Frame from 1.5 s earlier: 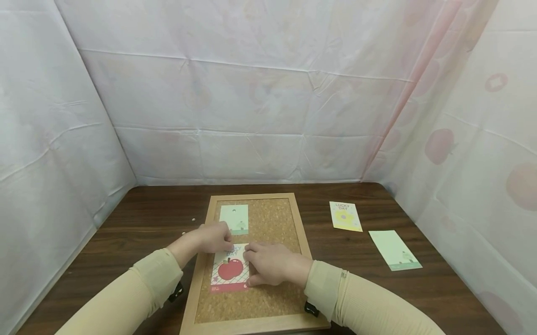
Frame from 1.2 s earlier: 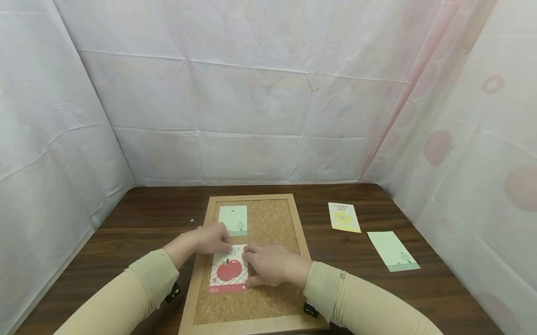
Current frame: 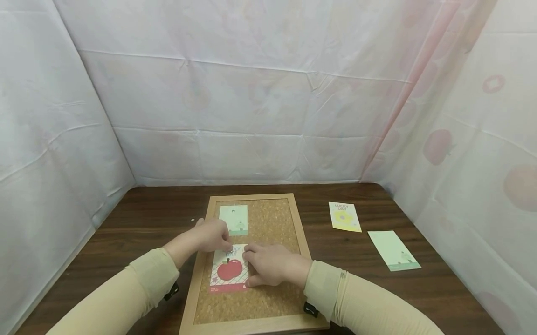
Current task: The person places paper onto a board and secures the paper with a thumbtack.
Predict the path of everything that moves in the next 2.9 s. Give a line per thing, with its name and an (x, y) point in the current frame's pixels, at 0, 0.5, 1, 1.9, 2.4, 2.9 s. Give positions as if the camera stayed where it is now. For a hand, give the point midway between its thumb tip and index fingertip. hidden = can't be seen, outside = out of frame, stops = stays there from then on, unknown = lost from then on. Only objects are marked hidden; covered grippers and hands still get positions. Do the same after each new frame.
right hand: (243, 277) (243, 277) (243, 276) (242, 277) (243, 274) (243, 263)

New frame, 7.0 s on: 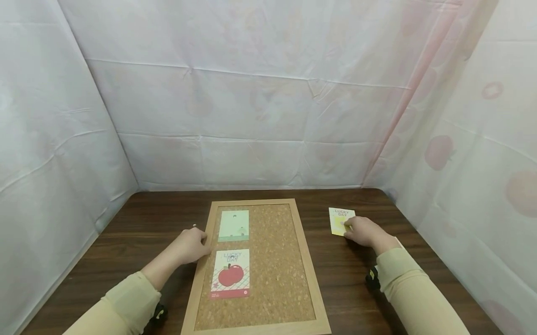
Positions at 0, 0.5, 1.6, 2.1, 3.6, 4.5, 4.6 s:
yellow Lucky Day card: (344, 222) (333, 232) (332, 236) (332, 236) (331, 233) (335, 228) (334, 227)
right hand: (345, 231) (336, 242) (334, 233) (332, 233) (333, 229) (343, 223) (342, 222)

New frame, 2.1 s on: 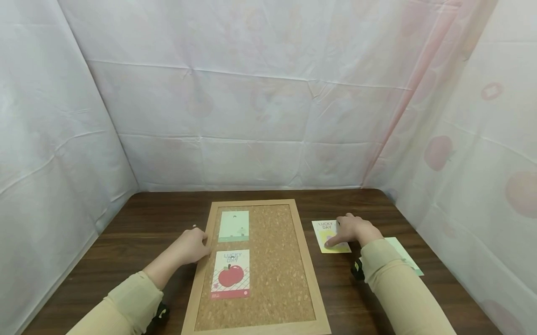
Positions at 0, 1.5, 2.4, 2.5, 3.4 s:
yellow Lucky Day card: (331, 236) (331, 234) (335, 228) (334, 227) (335, 214)
right hand: (332, 234) (332, 230) (343, 223) (342, 223) (346, 209)

